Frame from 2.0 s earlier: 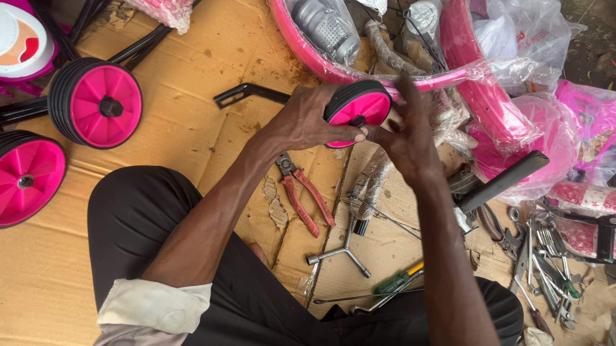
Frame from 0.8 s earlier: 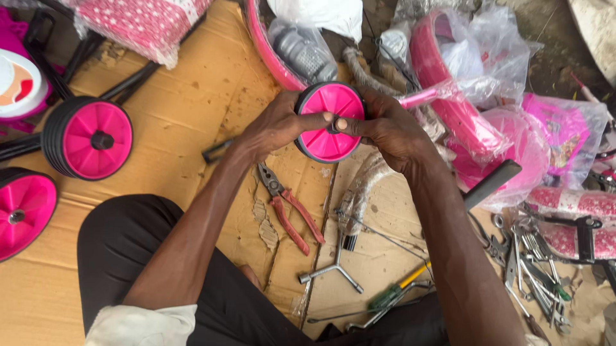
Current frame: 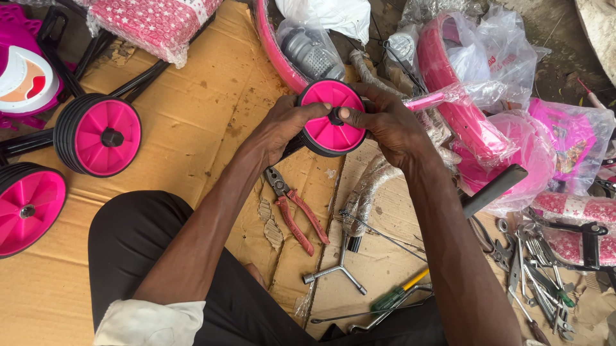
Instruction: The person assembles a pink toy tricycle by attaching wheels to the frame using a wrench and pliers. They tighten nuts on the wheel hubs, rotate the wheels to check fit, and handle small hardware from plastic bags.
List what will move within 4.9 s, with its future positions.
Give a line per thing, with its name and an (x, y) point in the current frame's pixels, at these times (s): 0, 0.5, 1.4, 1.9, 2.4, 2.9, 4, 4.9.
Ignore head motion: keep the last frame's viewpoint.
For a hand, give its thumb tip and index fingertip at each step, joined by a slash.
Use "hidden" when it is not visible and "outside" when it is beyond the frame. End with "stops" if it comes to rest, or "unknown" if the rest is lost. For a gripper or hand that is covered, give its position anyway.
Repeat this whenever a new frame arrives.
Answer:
pink training wheel with black bracket: (332, 117) (327, 111) (328, 115) (323, 106) (314, 96) (324, 121) (292, 93) outside
red-handled pliers: (293, 207) (293, 207) (293, 207) (293, 207) (355, 210) (343, 149) (315, 198) (323, 210)
left hand: (329, 106)/(331, 108) (323, 102)/(323, 110) (324, 102)/(327, 112) (304, 70)/(308, 102) (286, 54)/(295, 98) (304, 71)/(303, 117) (292, 60)/(276, 73) (4, 125)/outside
right hand: (341, 113)/(340, 89) (338, 120)/(340, 98) (339, 121)/(340, 100) (292, 236)/(312, 199) (354, 238)/(358, 214) (339, 181)/(363, 166) (309, 236)/(328, 210) (327, 255)/(332, 224)

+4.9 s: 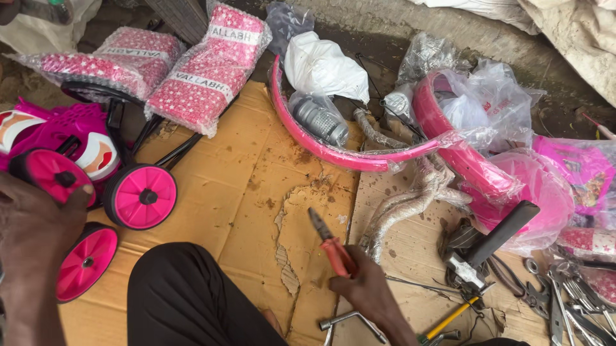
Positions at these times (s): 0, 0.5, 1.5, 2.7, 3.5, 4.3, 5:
red-handled pliers: (332, 247) (295, 258) stops
grey bottle in clear plastic: (320, 119) (320, 119) (498, 207) (452, 232) stops
long pink fender in plastic wrap: (342, 159) (342, 159) (342, 159) (312, 193) (470, 157) (480, 177) (480, 177)
white plastic sack: (325, 67) (325, 67) (325, 67) (325, 67) (325, 67) (319, 55) (323, 148)
left hand: (93, 186)/(11, 177) (276, 143)/(270, 138) (277, 160)/(274, 160) (280, 136)/(287, 147) (266, 138)/(268, 146) (251, 131)/(261, 146) (270, 137)/(267, 163)
right hand: (332, 283)/(338, 257) (322, 198)/(331, 165) (473, 228)/(506, 227) (324, 202)/(329, 192) (433, 166)/(453, 147) (351, 28)/(359, 26) (366, 116)/(369, 111)

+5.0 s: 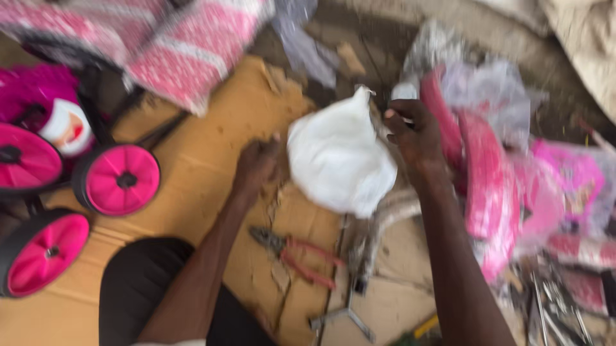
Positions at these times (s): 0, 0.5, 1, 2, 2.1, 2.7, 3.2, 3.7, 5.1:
white plastic sack: (340, 157) (350, 165) (345, 175) (359, 180) (359, 178) (366, 183) (355, 170) (370, 187) (405, 187)
left hand: (281, 138)/(276, 164) (344, 202)/(340, 197) (348, 230)/(371, 221) (361, 217)/(375, 213) (364, 212)/(368, 209) (374, 215)/(361, 201) (350, 228)/(345, 213) (325, 187)/(318, 192) (372, 115)/(376, 124)
right hand: (388, 123)/(392, 116) (357, 231)/(372, 212) (368, 235)/(371, 228) (359, 238)/(376, 233) (361, 243)/(372, 237) (398, 224)/(397, 215) (370, 229)/(383, 206) (414, 230)/(414, 216) (474, 150)/(488, 137)

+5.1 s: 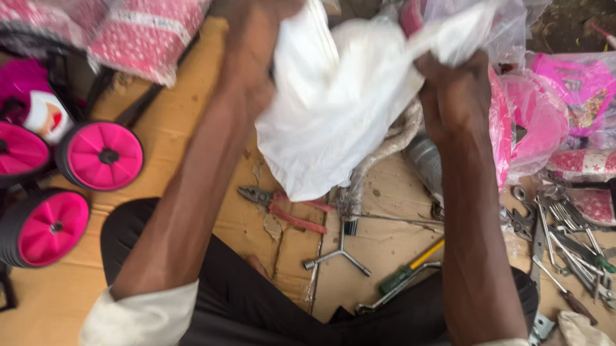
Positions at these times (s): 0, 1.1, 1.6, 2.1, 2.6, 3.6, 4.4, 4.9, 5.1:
white plastic sack: (337, 101) (417, 134) (469, 125) outside (178, 58) (149, 81) stops
black pedal with orange reflectors: hidden hidden (296, 194) (296, 194) (296, 194) (334, 175) (306, 174) (311, 167) (311, 162)
clear plastic pedal bag: hidden hidden (301, 191) (301, 191) (301, 191) (336, 161) (306, 168) (314, 159) (314, 153)
left hand: (303, 29)/(312, 40) (328, 80)/(315, 72) (314, 140)/(312, 128) (251, 100)/(285, 102) (182, 79)/(199, 70) (321, 208)/(314, 204) (303, 181)/(299, 152) (327, 202)/(295, 141) (315, 189)/(297, 133)
right hand: (427, 58)/(444, 40) (480, 122)/(469, 97) (615, 88)/(585, 53) outside (319, 143)/(329, 131) (360, 120)/(364, 115) (328, 175)/(313, 155) (342, 175)/(335, 167) (344, 168)/(345, 163)

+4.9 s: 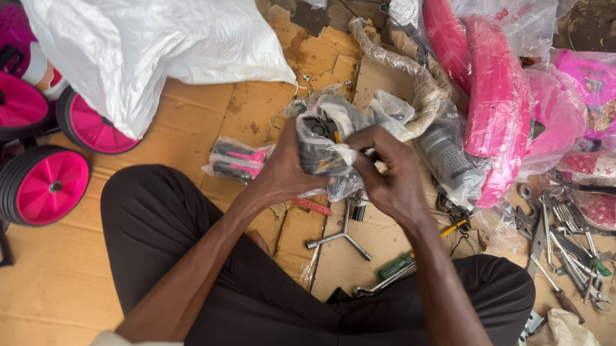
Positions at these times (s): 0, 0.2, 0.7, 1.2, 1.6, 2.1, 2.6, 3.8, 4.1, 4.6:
black pedal with orange reflectors: (321, 144) (322, 140) (328, 144) (313, 142) (317, 153) (307, 152) (336, 156) (485, 202) (359, 180) (360, 181)
clear plastic pedal bag: (325, 136) (326, 130) (331, 133) (302, 133) (296, 159) (291, 143) (303, 150) (303, 117) stops
bunch of metal wrenches and hand tools: (570, 240) (570, 240) (570, 240) (570, 240) (570, 240) (570, 240) (570, 240) (570, 240) (570, 240) (600, 268)
left hand: (332, 182)/(304, 118) (321, 168)/(307, 108) (324, 172)/(319, 112) (269, 99)/(267, 121) (295, 119)/(299, 116) (288, 118)/(286, 128) (292, 121)/(295, 126) (400, 173)/(387, 146) (367, 162)/(363, 154) (368, 163)/(362, 150)
right hand: (353, 155)/(347, 146) (354, 147)/(356, 143) (339, 147)/(355, 120) (310, 157)/(325, 140) (308, 164)/(318, 122) (306, 165)/(315, 130) (326, 164)/(341, 150) (507, 206)/(492, 199) (550, 181)/(547, 177) (534, 218)/(542, 208)

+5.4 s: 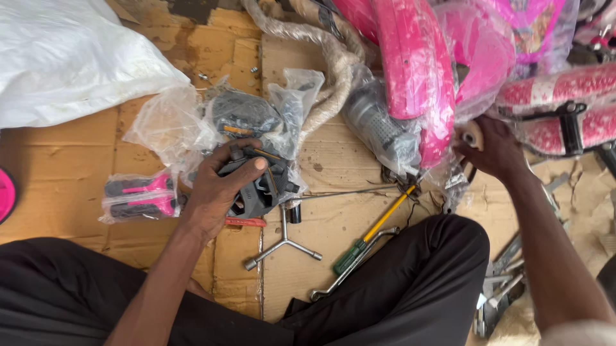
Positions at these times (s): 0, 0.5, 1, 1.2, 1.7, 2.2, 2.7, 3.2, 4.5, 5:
black pedal with orange reflectors: (255, 181) (262, 177) (261, 176) (262, 178) (258, 183) (257, 188) (302, 195) (507, 137) (444, 155) (444, 155)
black pedal in clear wrapping: (243, 114) (243, 114) (243, 114) (243, 114) (243, 114) (243, 114) (243, 114) (271, 127) (227, 163) (246, 139)
black folding multi-tool: (510, 145) (510, 145) (518, 137) (499, 154) (499, 154) (495, 213) (520, 233) stops
left hand: (260, 164)/(257, 148) (262, 163)/(259, 146) (260, 167)/(257, 147) (263, 164)/(260, 146) (261, 166)/(258, 149) (266, 166)/(263, 152) (316, 153)/(310, 149) (264, 135)/(260, 104) (199, 127)/(196, 131) (203, 127)/(174, 129)
right hand: (462, 143)/(477, 121) (499, 223)/(507, 218) (517, 159)/(527, 140) (504, 191)/(506, 182) (499, 202)/(513, 208) (493, 215)/(508, 221) (447, 202)/(460, 159) (476, 142)/(519, 126) (196, 145)/(193, 123) (248, 87)/(247, 87)

